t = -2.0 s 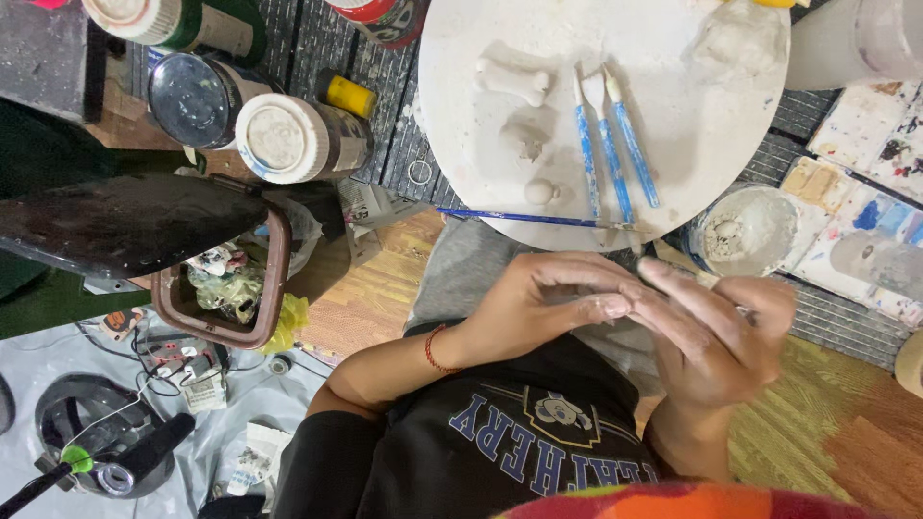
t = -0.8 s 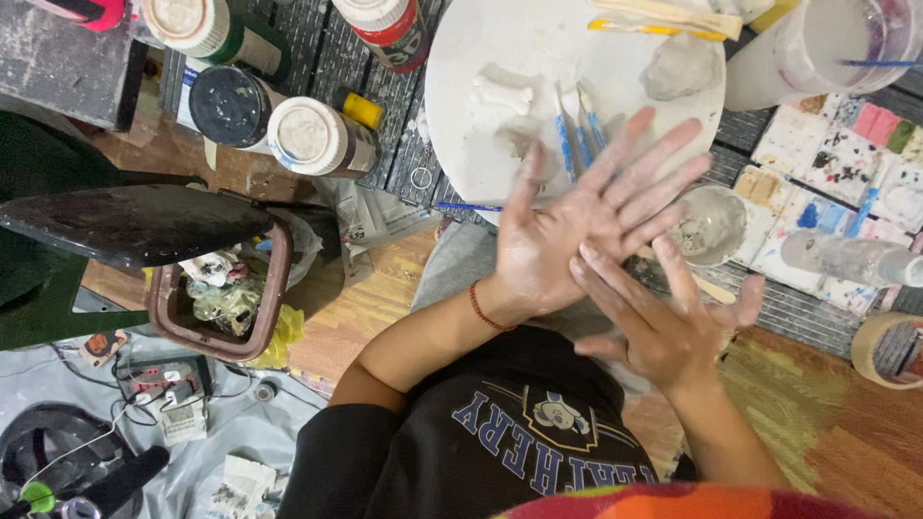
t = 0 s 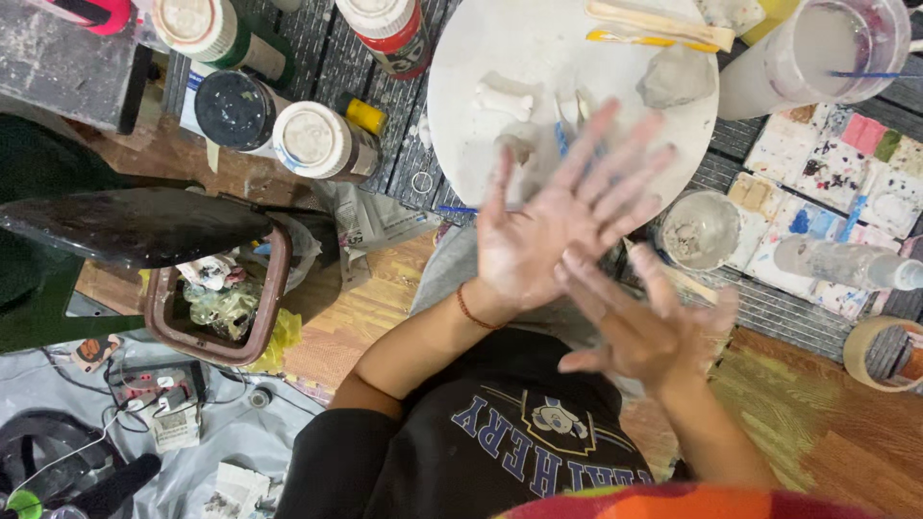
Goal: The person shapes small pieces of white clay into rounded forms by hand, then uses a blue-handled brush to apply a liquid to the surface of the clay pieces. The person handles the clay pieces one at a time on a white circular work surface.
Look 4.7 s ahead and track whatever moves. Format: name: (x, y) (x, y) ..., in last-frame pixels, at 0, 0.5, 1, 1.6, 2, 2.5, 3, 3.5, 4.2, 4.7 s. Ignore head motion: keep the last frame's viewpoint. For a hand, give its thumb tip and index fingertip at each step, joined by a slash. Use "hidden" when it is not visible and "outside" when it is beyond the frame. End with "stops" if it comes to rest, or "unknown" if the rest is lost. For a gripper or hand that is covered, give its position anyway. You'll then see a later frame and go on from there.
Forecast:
tiny white clay piece: hidden hidden (565, 260) (592, 283) (595, 290) (590, 308) (587, 299) (588, 299) (576, 295) (569, 292)
left hand: (500, 147)/(611, 108) (533, 149)/(633, 110) (525, 158)/(636, 123) (584, 283)/(603, 243) (581, 306)/(594, 282) (578, 323)/(594, 298) (579, 316)/(592, 291) (578, 315)/(595, 296) (567, 310)/(585, 293) (560, 303)/(572, 293)
right hand: (553, 360)/(560, 261) (546, 369)/(542, 267) (565, 322)/(578, 243) (580, 282)/(599, 277) (591, 291)/(612, 279) (589, 308)/(608, 299) (579, 316)/(594, 299) (578, 317)/(599, 299) (575, 310)/(591, 290) (574, 326)/(593, 279)

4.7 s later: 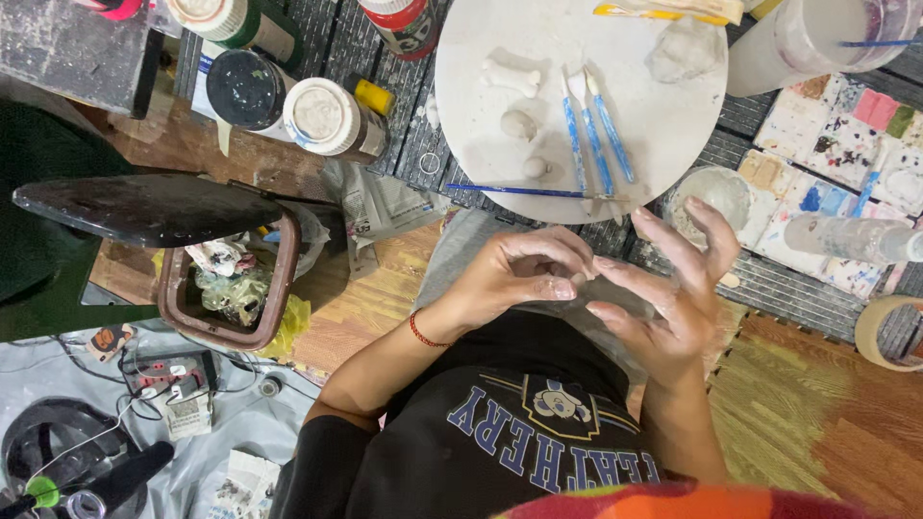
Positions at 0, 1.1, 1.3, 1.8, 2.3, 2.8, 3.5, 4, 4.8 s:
tiny white clay piece: (578, 280) (591, 287) (584, 286) (587, 288) (590, 287) (585, 285) (536, 250) (543, 259) (512, 234)
left hand: (568, 291)/(581, 281) (579, 292)/(595, 284) (578, 292)/(592, 282) (579, 299)/(593, 285) (575, 294)/(590, 284) (576, 294)/(587, 280) (534, 266)/(537, 243) (536, 277)/(536, 256) (507, 241)/(508, 224)
right hand: (583, 312)/(603, 265) (586, 299)/(595, 276) (586, 301)/(593, 276) (586, 295)/(593, 277) (583, 294)/(596, 272) (584, 297)/(591, 276) (569, 247)/(576, 216) (545, 269)/(552, 256) (541, 192)/(555, 157)

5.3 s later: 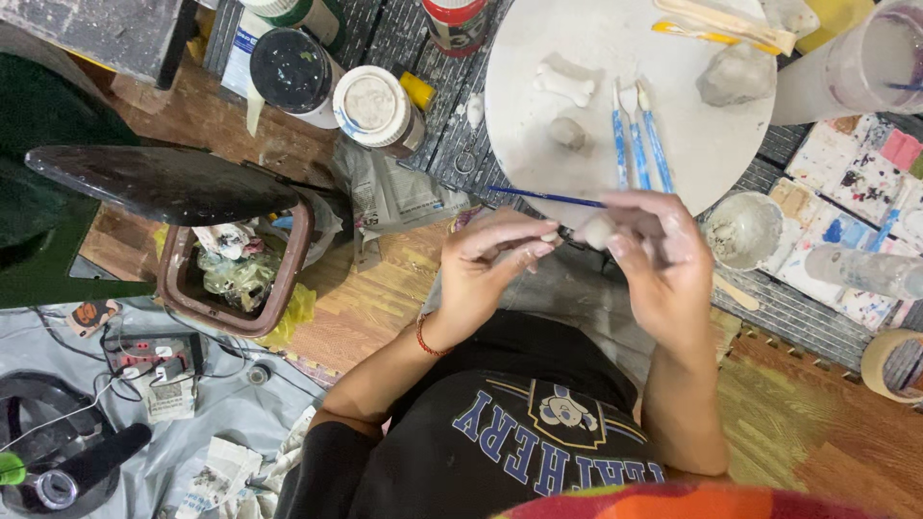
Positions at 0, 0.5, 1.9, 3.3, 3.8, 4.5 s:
tiny white clay piece: (549, 236) (580, 276) (579, 277) (593, 299) (590, 310) (593, 308)
small round clay ball: (598, 232) (604, 280) (606, 285) (623, 308) (618, 320) (625, 318)
left hand: (542, 250)/(549, 226) (572, 292)/(579, 261) (569, 289)/(581, 252) (560, 297)/(538, 268) (587, 336)/(580, 318) (537, 278)/(525, 233)
right hand: (611, 238)/(613, 206) (618, 279)/(616, 260) (587, 293)/(621, 263) (595, 311)/(634, 286) (594, 326)/(630, 296) (596, 324)/(640, 297)

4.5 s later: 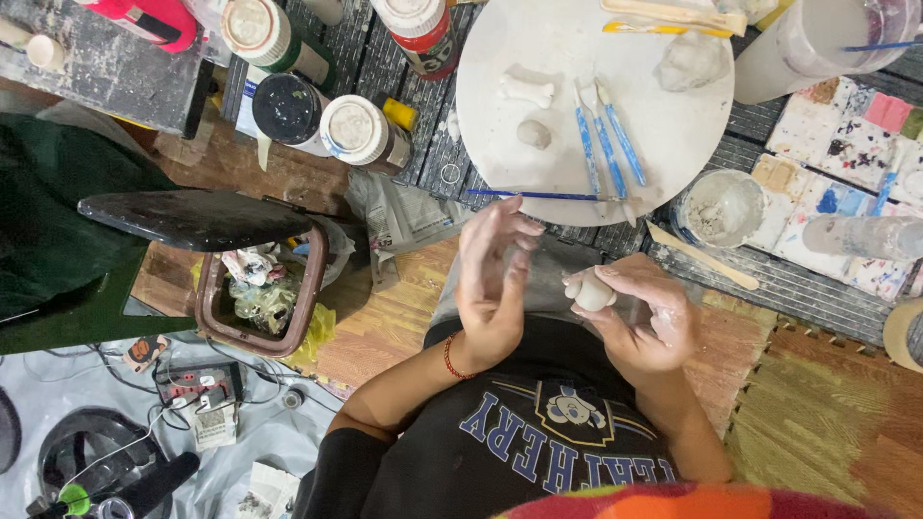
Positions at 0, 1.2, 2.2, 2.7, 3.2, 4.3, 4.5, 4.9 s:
tiny white clay piece: (571, 288) (570, 282) hidden hidden hidden (562, 214) (570, 171) (553, 165)
small round clay ball: (594, 291) (589, 286) (633, 238) (585, 257) (549, 253) (524, 224) (503, 234) (523, 237)
left hand: (517, 266)/(501, 226) (566, 296)/(571, 268) (548, 191)/(549, 170) (577, 292)/(590, 221) (539, 272)/(554, 232) (515, 239)/(548, 214) (509, 259)/(501, 220) (527, 261)/(514, 215)
right hand: (576, 304)/(611, 273) (571, 294)/(608, 273) (616, 252)/(648, 226) (577, 281)/(596, 242) (574, 279)/(600, 232) (565, 223)/(578, 213) (564, 178)/(580, 165) (609, 171)/(628, 162)

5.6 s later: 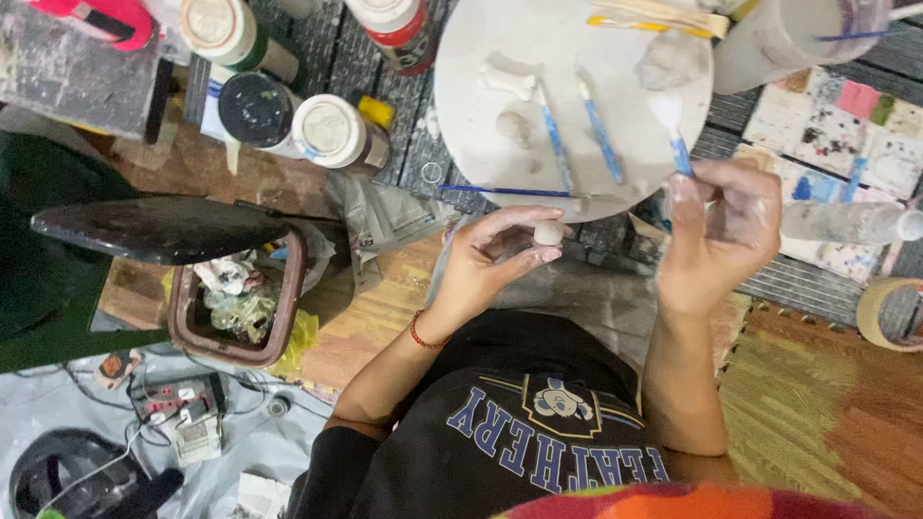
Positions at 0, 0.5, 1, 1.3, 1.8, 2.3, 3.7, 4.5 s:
small round clay ball: (548, 232) (612, 206) (598, 227) (586, 250) (599, 307) (600, 315) (598, 313) (588, 303)
blue-handled tool with wide white tip: (681, 159) (860, 59) (853, 67) (895, 183) (752, 381) (741, 411) (733, 422) (736, 363)
left hand: (550, 257)/(556, 216) (606, 233)/(629, 182) (592, 252)/(604, 209) (581, 277)/(593, 230) (587, 330)/(603, 290) (588, 336)/(605, 299) (585, 334)/(602, 297) (580, 323)/(595, 286)
right hand: (682, 173)/(702, 172) (848, 73)/(867, 50) (849, 76)/(855, 59) (896, 203)/(899, 204) (760, 390)/(792, 381) (744, 407)/(790, 416) (728, 425)/(778, 428) (738, 355)/(783, 355)

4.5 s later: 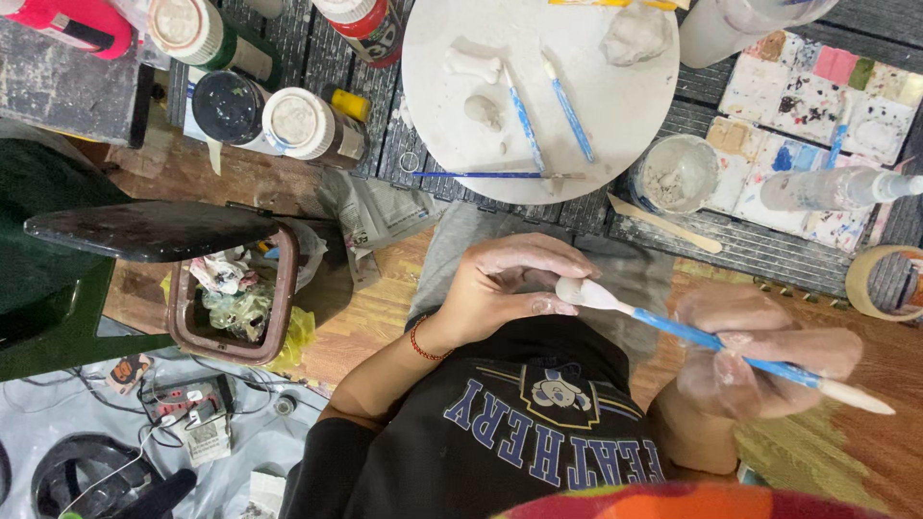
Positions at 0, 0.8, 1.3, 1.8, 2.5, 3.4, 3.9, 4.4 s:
small round clay ball: (571, 290) (568, 281) (562, 267) (559, 254) (548, 242) (526, 244) (513, 242) (517, 240)
blue-handled tool with wide white tip: (721, 346) (709, 364) (716, 354) (663, 242) (633, 222) (637, 330) (599, 332) (579, 329)
left hand: (564, 310)/(578, 272) (562, 303)/(573, 262) (557, 290)/(567, 248) (555, 271)/(557, 242) (550, 267)/(528, 223) (545, 261)/(527, 226) (532, 260)/(512, 223) (533, 255)/(516, 219)
right hand: (726, 339)/(772, 337) (697, 365)/(735, 356) (713, 359)/(750, 346) (543, 300)/(626, 274) (551, 255)/(612, 254) (639, 347)/(643, 325) (592, 328)/(594, 316) (573, 330)/(582, 319)

